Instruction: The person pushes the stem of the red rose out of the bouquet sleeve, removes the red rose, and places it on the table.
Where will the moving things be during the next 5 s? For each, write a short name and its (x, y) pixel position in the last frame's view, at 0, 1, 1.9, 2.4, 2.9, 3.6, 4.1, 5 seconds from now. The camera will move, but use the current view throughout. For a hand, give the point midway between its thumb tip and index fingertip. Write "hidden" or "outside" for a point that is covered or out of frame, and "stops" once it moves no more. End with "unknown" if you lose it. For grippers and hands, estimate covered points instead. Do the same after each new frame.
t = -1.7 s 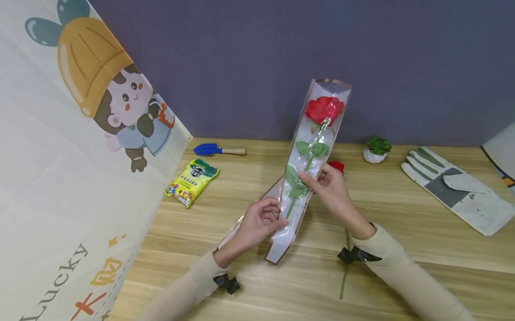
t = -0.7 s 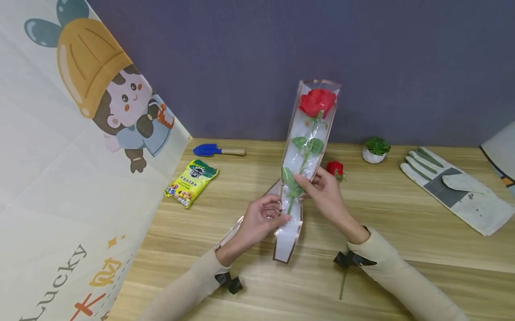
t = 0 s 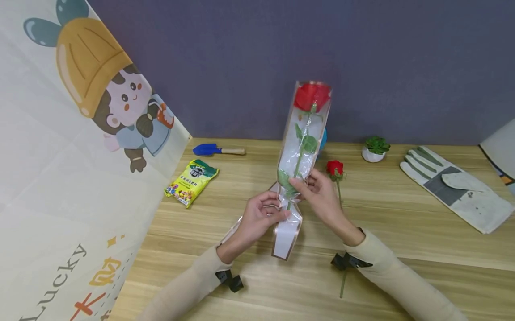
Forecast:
large red rose with leafy stem: (304, 140) (310, 138) (314, 138) (311, 145) (314, 149) (315, 152) (316, 152) (313, 157)
white and clear bouquet sleeve: (298, 169) (302, 168) (303, 168) (301, 175) (305, 180) (305, 183) (305, 185) (301, 191)
left hand: (290, 208) (293, 212) (294, 201) (294, 208) (299, 214) stops
right hand: (295, 175) (303, 171) (304, 170) (306, 170) (318, 156) (318, 153) (319, 153) (311, 167)

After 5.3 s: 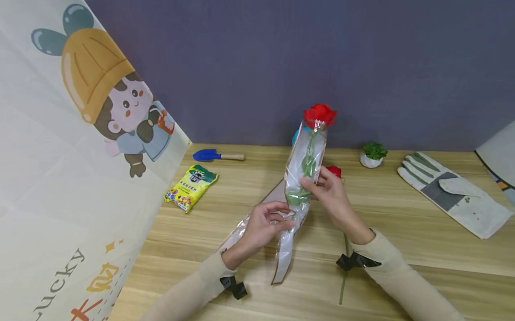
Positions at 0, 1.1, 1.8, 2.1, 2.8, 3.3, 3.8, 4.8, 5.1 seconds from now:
large red rose with leafy stem: (311, 160) (321, 152) (326, 148) (326, 148) (324, 152) (324, 152) (322, 151) (305, 143) (311, 141)
white and clear bouquet sleeve: (299, 196) (304, 199) (305, 194) (305, 196) (306, 200) (304, 200) (302, 202) (291, 204) (292, 202)
left hand: (296, 218) (299, 224) (298, 223) (297, 211) (301, 212) (299, 212) (299, 212) (291, 205) (291, 204)
right hand: (306, 174) (312, 168) (317, 163) (317, 164) (316, 169) (315, 170) (312, 173) (297, 183) (299, 182)

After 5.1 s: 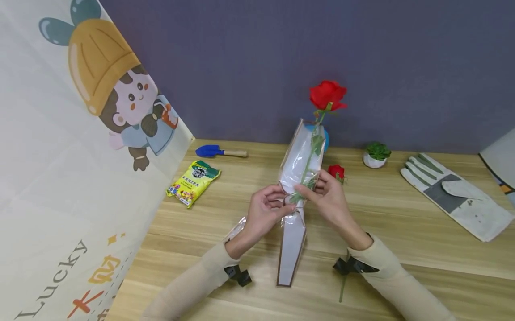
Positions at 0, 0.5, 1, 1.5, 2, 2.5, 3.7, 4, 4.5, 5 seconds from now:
large red rose with leafy stem: (316, 139) (321, 139) (340, 131) (327, 139) (321, 142) (325, 148) (347, 155) (367, 140) (428, 109) (414, 149)
white and clear bouquet sleeve: (295, 200) (301, 200) (310, 185) (295, 200) (294, 204) (297, 208) (301, 216) (297, 221) (290, 221) (272, 223)
left hand: (295, 202) (301, 205) (298, 201) (296, 197) (296, 200) (299, 204) (303, 218) (299, 220) (289, 225) (275, 218)
right hand: (302, 180) (309, 175) (321, 165) (307, 175) (308, 178) (338, 151) (366, 138) (385, 122) (464, 85) unknown

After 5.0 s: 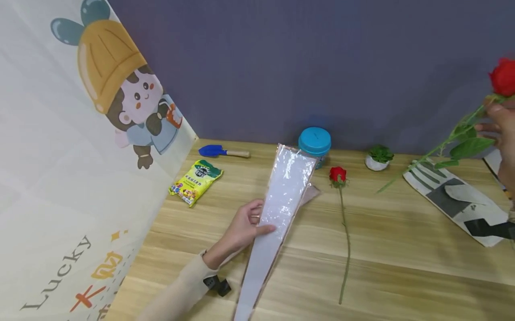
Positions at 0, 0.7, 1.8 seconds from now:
large red rose with leafy stem: (416, 151) (401, 193) (374, 220)
white and clear bouquet sleeve: (274, 223) (267, 233) (259, 234)
left hand: (276, 218) (267, 213) (253, 211)

